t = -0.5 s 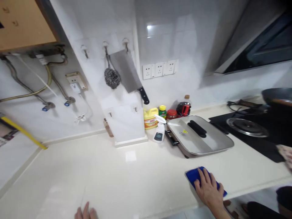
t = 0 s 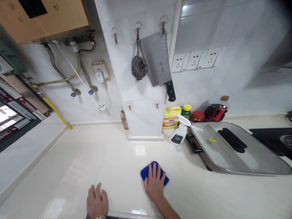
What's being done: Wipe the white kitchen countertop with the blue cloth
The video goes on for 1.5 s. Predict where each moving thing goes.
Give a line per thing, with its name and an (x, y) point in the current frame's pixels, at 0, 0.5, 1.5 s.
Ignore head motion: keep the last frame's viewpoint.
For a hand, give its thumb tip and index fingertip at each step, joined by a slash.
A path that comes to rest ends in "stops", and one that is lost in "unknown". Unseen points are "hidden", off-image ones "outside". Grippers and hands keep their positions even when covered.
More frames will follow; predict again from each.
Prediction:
blue cloth: (155, 175) (168, 192) (135, 153)
right hand: (147, 179)/(151, 167) (165, 199)/(161, 182) (130, 154)/(133, 145)

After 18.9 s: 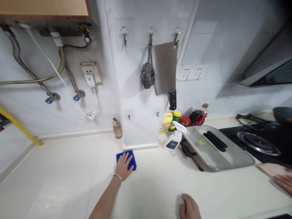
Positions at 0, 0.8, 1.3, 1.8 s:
blue cloth: (126, 161) (126, 192) (161, 194) (181, 203)
left hand: (132, 166)/(132, 156) (134, 198)/(132, 183) (159, 197)/(157, 183) unknown
right hand: (182, 204)/(182, 197) (184, 204)/(182, 195) (179, 197)/(176, 187) (176, 202)/(171, 186)

